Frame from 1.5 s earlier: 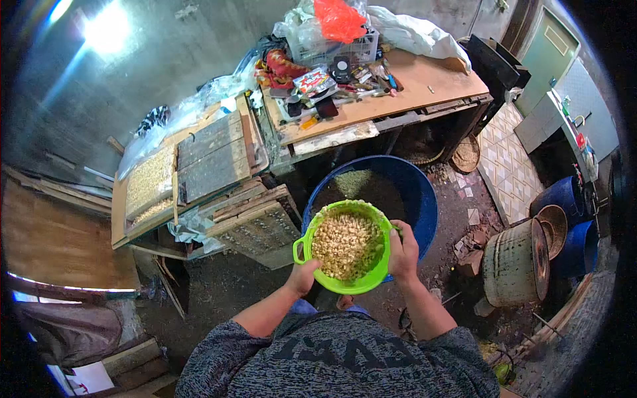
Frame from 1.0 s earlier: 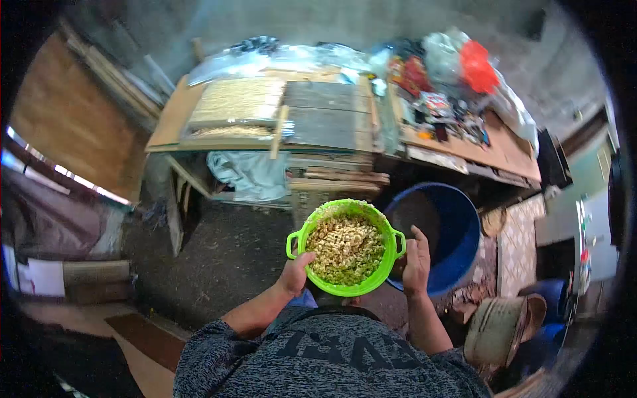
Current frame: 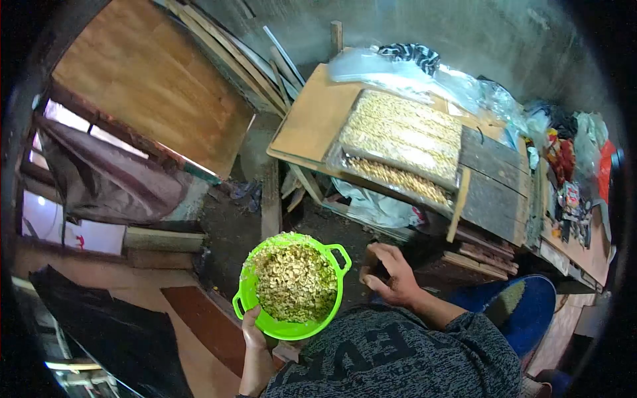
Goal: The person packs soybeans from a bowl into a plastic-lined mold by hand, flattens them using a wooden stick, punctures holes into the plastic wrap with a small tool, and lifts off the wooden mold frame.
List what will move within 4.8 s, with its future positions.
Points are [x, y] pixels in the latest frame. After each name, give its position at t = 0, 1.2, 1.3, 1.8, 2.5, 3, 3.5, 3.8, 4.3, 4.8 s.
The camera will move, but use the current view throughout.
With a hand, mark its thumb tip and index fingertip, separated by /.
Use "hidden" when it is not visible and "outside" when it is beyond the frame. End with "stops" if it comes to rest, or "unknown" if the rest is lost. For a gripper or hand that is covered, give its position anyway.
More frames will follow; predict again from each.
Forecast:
green plastic colander bowl of soybeans: [292, 286] [343, 192] [345, 193] [343, 186] [343, 179] [355, 180] [374, 187] [389, 190] [418, 201] [382, 186]
left hand: [257, 306]/[261, 290] [312, 183]/[326, 187] [314, 175]/[330, 184] [307, 160]/[329, 175] [308, 155]/[330, 168] [321, 155]/[342, 170] [339, 160]/[358, 177] [356, 163]/[372, 181] [387, 169]/[397, 190] [347, 161]/[365, 176]
right hand: [367, 281]/[370, 248] [368, 218]/[401, 178] [370, 210]/[403, 183] [375, 191]/[404, 180] [370, 184]/[404, 169] [385, 182]/[414, 174] [406, 189]/[432, 183] [422, 196]/[447, 189] [452, 208]/[472, 200] [415, 188]/[440, 181]

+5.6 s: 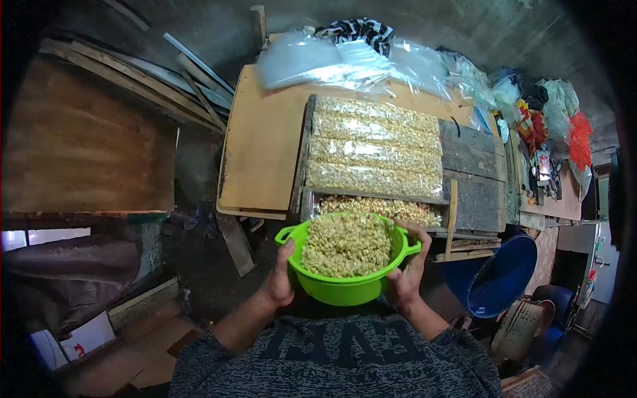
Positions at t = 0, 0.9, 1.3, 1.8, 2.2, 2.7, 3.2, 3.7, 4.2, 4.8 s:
green plastic colander bowl of soybeans: [346, 259] [376, 254] [330, 246] [362, 250] [334, 240] [374, 254] [396, 256] [407, 256] [428, 257] [389, 259]
left hand: [284, 233]/[311, 229] [326, 242]/[342, 233] [274, 262]/[291, 243] [311, 249]/[325, 235] [278, 248]/[294, 230] [325, 244]/[338, 235] [351, 238]/[366, 235] [361, 237]/[376, 235] [385, 233]/[399, 237] [338, 234]/[356, 232]
right hand: [390, 268]/[409, 220] [437, 266]/[431, 223] [414, 246]/[423, 225] [421, 261]/[427, 217] [414, 237]/[411, 225] [433, 269]/[436, 222] [446, 268]/[449, 230] [456, 261]/[454, 228] [475, 264]/[476, 234] [437, 267]/[442, 231]

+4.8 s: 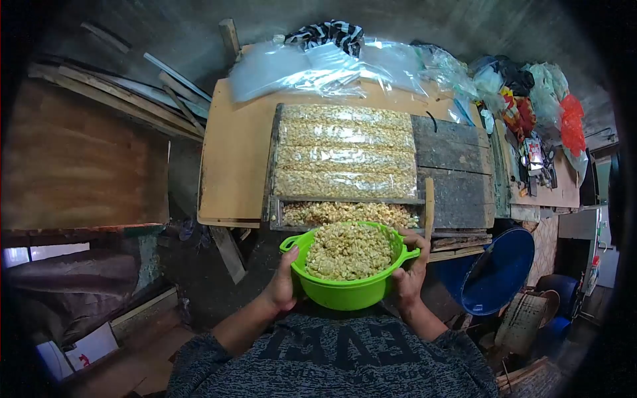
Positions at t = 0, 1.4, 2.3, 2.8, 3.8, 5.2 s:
green plastic colander bowl of soybeans: [348, 265] [241, 271] [225, 272] [230, 270] [242, 271] [228, 268]
left hand: [295, 242]/[319, 238] [202, 296]/[211, 275] [191, 300]/[194, 279] [207, 298]/[207, 275] [211, 293]/[219, 279] [208, 289]/[205, 265]
right hand: [395, 274]/[407, 234] [349, 244]/[347, 231] [300, 243]/[291, 231] [255, 250]/[250, 240] [226, 257]/[221, 265] [232, 257]/[233, 245]

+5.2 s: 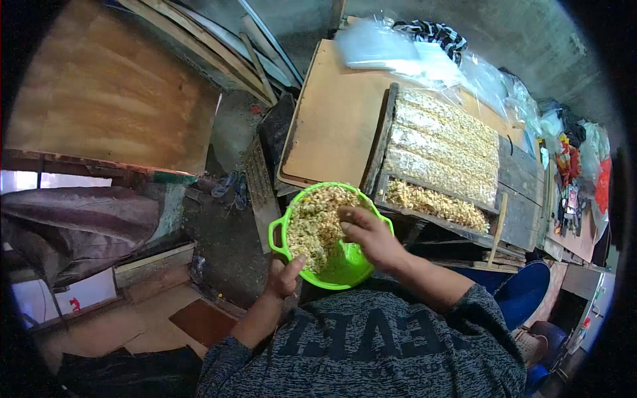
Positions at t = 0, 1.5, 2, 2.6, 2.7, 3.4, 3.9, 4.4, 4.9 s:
green plastic colander bowl of soybeans: [330, 236] [315, 228] [313, 227] [313, 226] [313, 226] [318, 227] [327, 232] [330, 234] [335, 235]
left hand: [301, 257]/[297, 228] [276, 248]/[279, 227] [274, 247]/[278, 227] [275, 246]/[281, 231] [272, 244]/[277, 229] [279, 250]/[285, 230] [284, 255]/[291, 235] [291, 260]/[296, 238] [296, 261]/[299, 240]
right hand: [341, 224]/[337, 211] [408, 187]/[403, 177] [381, 197]/[377, 183] [393, 205]/[390, 190] [404, 204]/[402, 191] [429, 207]/[431, 196] [442, 212]/[445, 202] [455, 215]/[458, 205] [466, 220]/[468, 209]

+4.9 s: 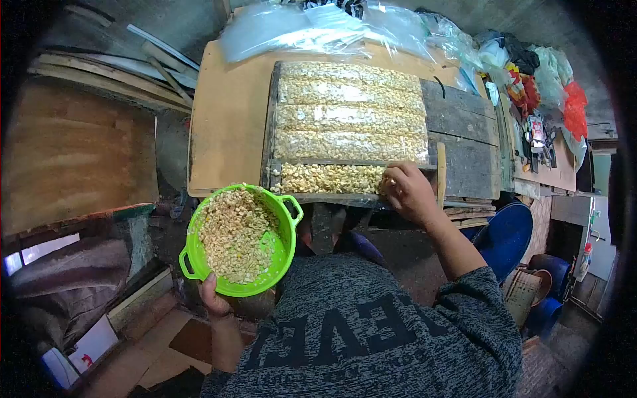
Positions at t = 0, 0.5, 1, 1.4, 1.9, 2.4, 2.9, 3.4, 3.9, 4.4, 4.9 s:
green plastic colander bowl of soybeans: [241, 240] [242, 240] [247, 240] [246, 243] [237, 244] [234, 243] [234, 243] [237, 241] [263, 256] [299, 254] [293, 251]
left hand: [206, 275]/[209, 253] [205, 276]/[207, 254] [211, 277]/[214, 253] [212, 280]/[213, 257] [215, 278]/[210, 261] [214, 278]/[209, 260] [215, 277]/[209, 257] [217, 275]/[210, 256] [239, 290]/[225, 255] [260, 280]/[258, 253] [249, 279]/[255, 254]
right hand: [388, 188]/[386, 176] [404, 187]/[405, 174] [426, 186]/[428, 179] [386, 191]/[377, 179] [298, 180]/[290, 166] [296, 182]/[288, 170] [297, 182]/[287, 166] [304, 190]/[294, 181] [276, 252]/[258, 238] [288, 298]/[295, 296] [375, 174]/[368, 183]

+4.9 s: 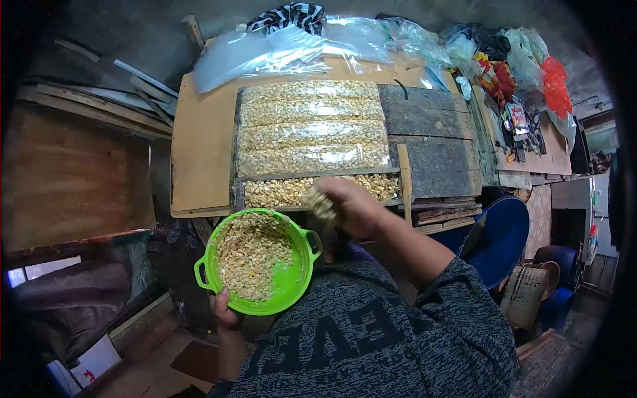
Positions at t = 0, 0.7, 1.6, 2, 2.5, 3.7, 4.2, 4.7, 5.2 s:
green plastic colander bowl of soybeans: [259, 262] [254, 261] [273, 259] [277, 259] [267, 259] [261, 258] stops
left hand: [218, 288]/[225, 266] [212, 292]/[217, 268] [254, 292]/[236, 260] [250, 292]/[238, 264] [234, 290]/[232, 266] [229, 291]/[226, 266] [227, 290]/[228, 267] stops
right hand: [318, 183]/[311, 192] [391, 177]/[389, 171] [278, 265]/[274, 255] [258, 277]/[257, 284] [352, 174]/[350, 181] [374, 193]/[373, 185] [395, 185]/[395, 177] [408, 192]/[400, 187] [412, 198]/[406, 190]

